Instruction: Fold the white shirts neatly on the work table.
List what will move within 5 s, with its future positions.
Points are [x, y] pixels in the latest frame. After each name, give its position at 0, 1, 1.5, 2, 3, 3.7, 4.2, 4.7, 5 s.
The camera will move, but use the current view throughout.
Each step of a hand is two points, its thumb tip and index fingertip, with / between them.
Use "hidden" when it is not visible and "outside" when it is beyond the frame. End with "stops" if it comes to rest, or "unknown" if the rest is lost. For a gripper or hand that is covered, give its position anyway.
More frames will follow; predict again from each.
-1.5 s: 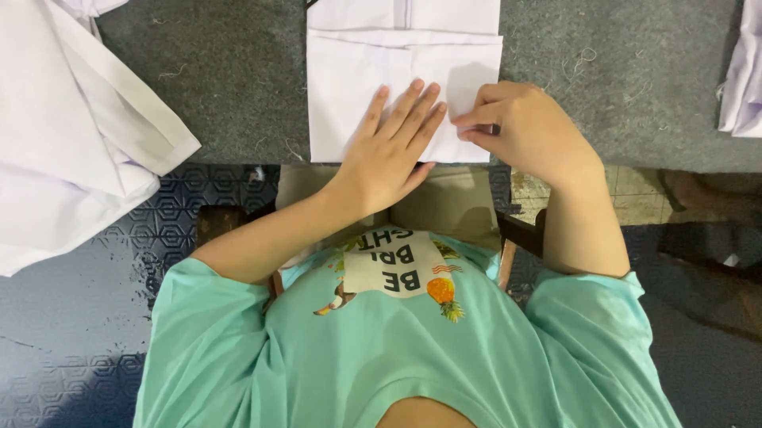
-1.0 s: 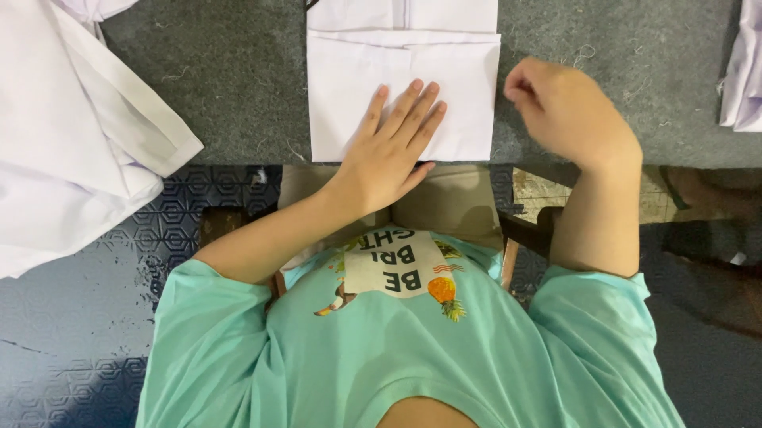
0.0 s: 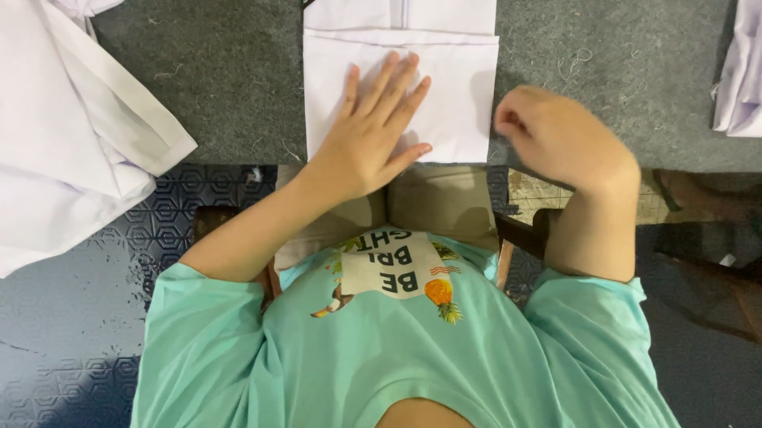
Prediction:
white shirt with pocket badge: [399, 78] [400, 68] [399, 67] [398, 70] [398, 67] [403, 69] [406, 65] [412, 68] outside
left hand: [430, 146]/[426, 76] [308, 40]/[312, 27] [309, 42]/[311, 28] [395, 119]/[383, 55] [375, 173]/[381, 95] [330, 171]/[342, 150] [316, 119]/[338, 68] [314, 168]/[342, 147] [309, 88]/[308, 101]
right hand: [512, 123]/[512, 137] [494, 49]/[491, 35] [491, 52]/[501, 35] [443, 87]/[438, 55] [422, 157]/[424, 82] [487, 165]/[466, 140] [493, 120]/[471, 76] [502, 164]/[476, 142] [528, 106]/[507, 101]

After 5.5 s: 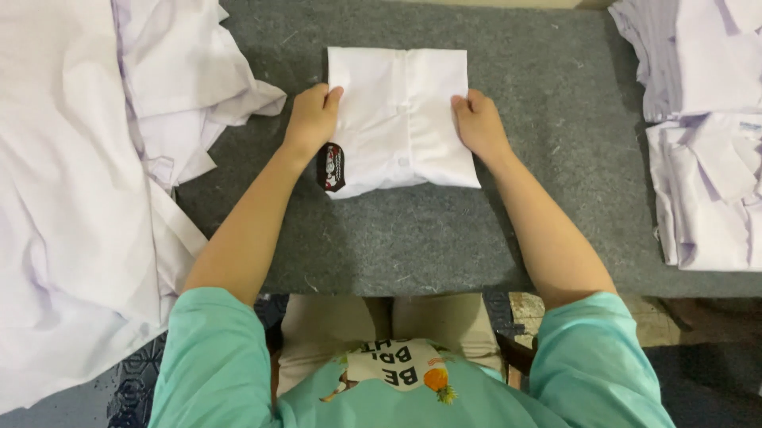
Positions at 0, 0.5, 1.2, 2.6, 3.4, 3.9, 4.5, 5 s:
white shirt with pocket badge: [400, 119] [405, 124] [370, 149] [384, 111] [398, 103] [403, 99] [404, 108] [408, 108]
left hand: [337, 86]/[326, 111] [410, 58]/[406, 44] [335, 66]/[324, 92] [309, 76]/[316, 90] [389, 101]/[371, 64] [402, 70]/[392, 47] [465, 20]/[437, 22] [456, 19]/[435, 37]
right hand: [459, 97]/[459, 111] [455, 100]/[456, 110] [448, 107]/[453, 130] [489, 109]/[496, 134] [412, 167]/[428, 166] [489, 116]/[509, 142] [474, 111]/[485, 146] [463, 128]/[497, 150]

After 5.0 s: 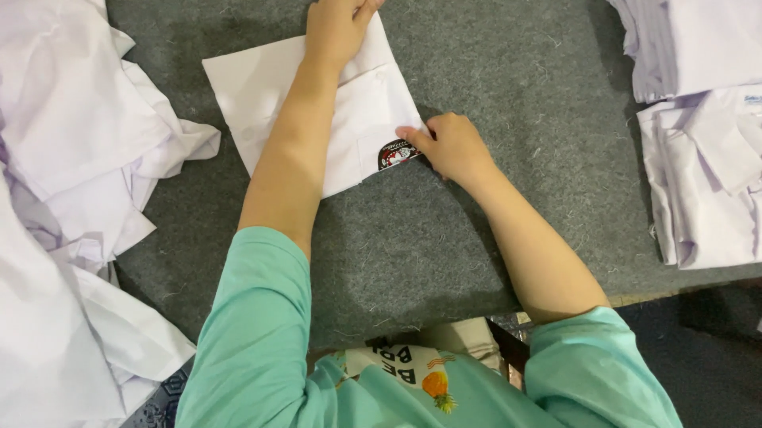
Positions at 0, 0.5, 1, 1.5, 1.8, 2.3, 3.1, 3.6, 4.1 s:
white shirt with pocket badge: [338, 109] [319, 111] [306, 100] [306, 100] [305, 101] [308, 96] [334, 185] [300, 202] [300, 202]
left hand: outside/[360, 18] [366, 72]/[352, 42] [299, 104]/[268, 66] [296, 102]/[260, 63] [251, 102]/[215, 80] [245, 99]/[239, 110] [324, 127]/[315, 83] [399, 269]/[395, 214] [427, 261]/[411, 211]
right hand: [398, 129]/[438, 150] [410, 111]/[428, 97] [304, 119]/[312, 64] [328, 98]/[361, 42] [362, 71]/[386, 42] [388, 70]/[405, 89] [384, 303]/[378, 322] [394, 216]/[407, 173] [393, 154]/[392, 148]

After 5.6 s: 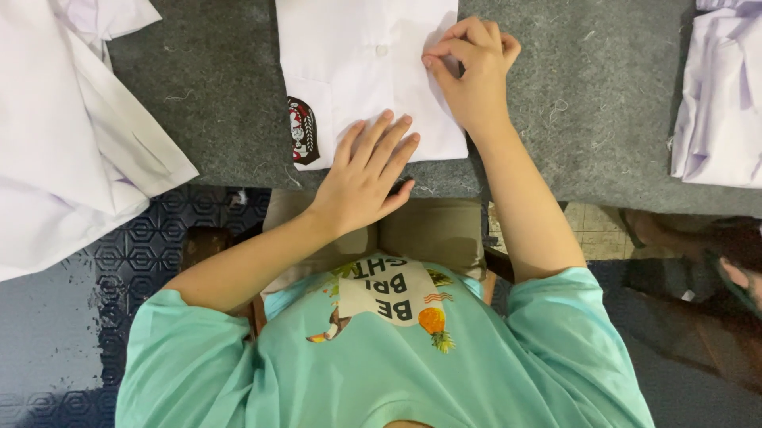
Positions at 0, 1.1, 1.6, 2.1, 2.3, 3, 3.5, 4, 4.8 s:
white shirt with pocket badge: [371, 78] [371, 78] [371, 78] [371, 78] [371, 78] [318, 80] [320, 84] [319, 87] [317, 95]
left hand: [413, 178]/[416, 136] [441, 190]/[443, 140] [467, 204]/[462, 143] [310, 85]/[278, 42] [259, 112]/[216, 71] [262, 153]/[240, 114] [250, 140]/[233, 109] [247, 133]/[236, 104] [234, 93]/[221, 76]
right hand: [427, 56]/[428, 57] [414, 57]/[411, 11] unknown

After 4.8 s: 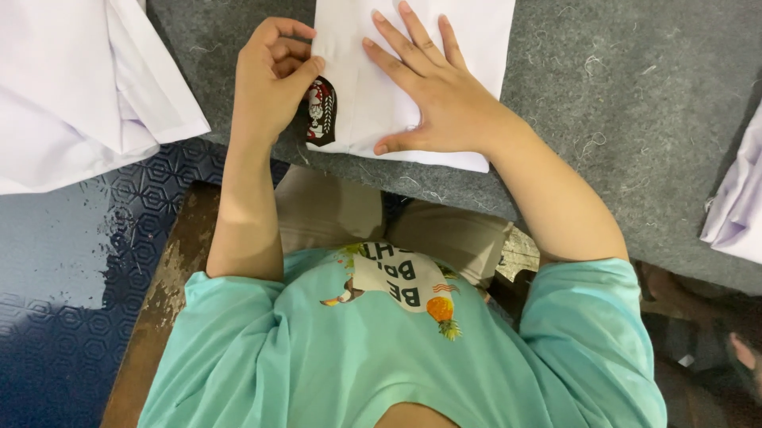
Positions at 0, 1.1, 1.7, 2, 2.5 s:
left hand: [318, 55]/[310, 35] [277, 28]/outside [316, 106]/[303, 65] [315, 107]/[300, 80] [315, 127]/[305, 83]

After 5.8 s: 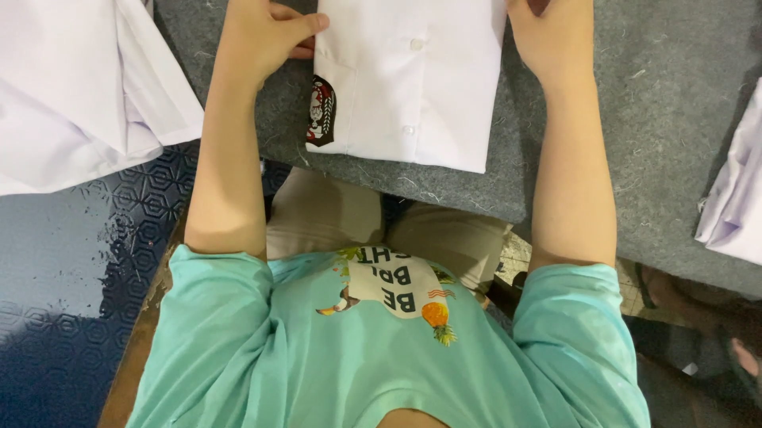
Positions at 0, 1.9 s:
left hand: [323, 21]/[311, 6] outside
right hand: outside/[532, 4] outside

